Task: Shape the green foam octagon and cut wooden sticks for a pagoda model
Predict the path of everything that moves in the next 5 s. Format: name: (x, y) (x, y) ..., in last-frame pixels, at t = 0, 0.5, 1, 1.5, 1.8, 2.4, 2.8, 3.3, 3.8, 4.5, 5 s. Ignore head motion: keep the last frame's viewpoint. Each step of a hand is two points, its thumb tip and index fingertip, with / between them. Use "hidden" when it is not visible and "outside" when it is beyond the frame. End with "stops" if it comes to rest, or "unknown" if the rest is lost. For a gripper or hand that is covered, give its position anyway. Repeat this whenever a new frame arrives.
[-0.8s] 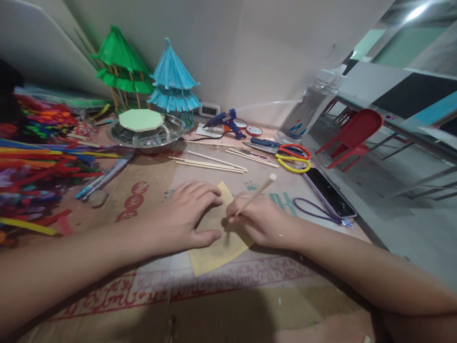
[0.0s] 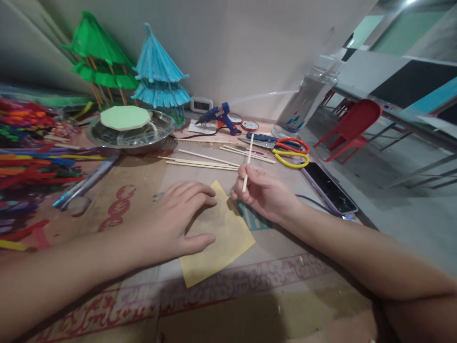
thin wooden stick: (248, 163) (252, 160) (237, 119) (242, 155) (241, 160) stops
thin wooden stick: (209, 158) (209, 158) (209, 158) (209, 158) (209, 158) (210, 141) (238, 171) (235, 173) (237, 173) stops
right hand: (243, 164)/(243, 179) (243, 177)/(240, 191) (251, 159)/(249, 166) (260, 158)/(256, 158) (247, 163)/(244, 166) (235, 158)/(233, 157) (223, 185)/(220, 197) (214, 191)/(219, 196) (214, 191)/(220, 195) (212, 193)/(220, 197) (209, 199)/(218, 202)

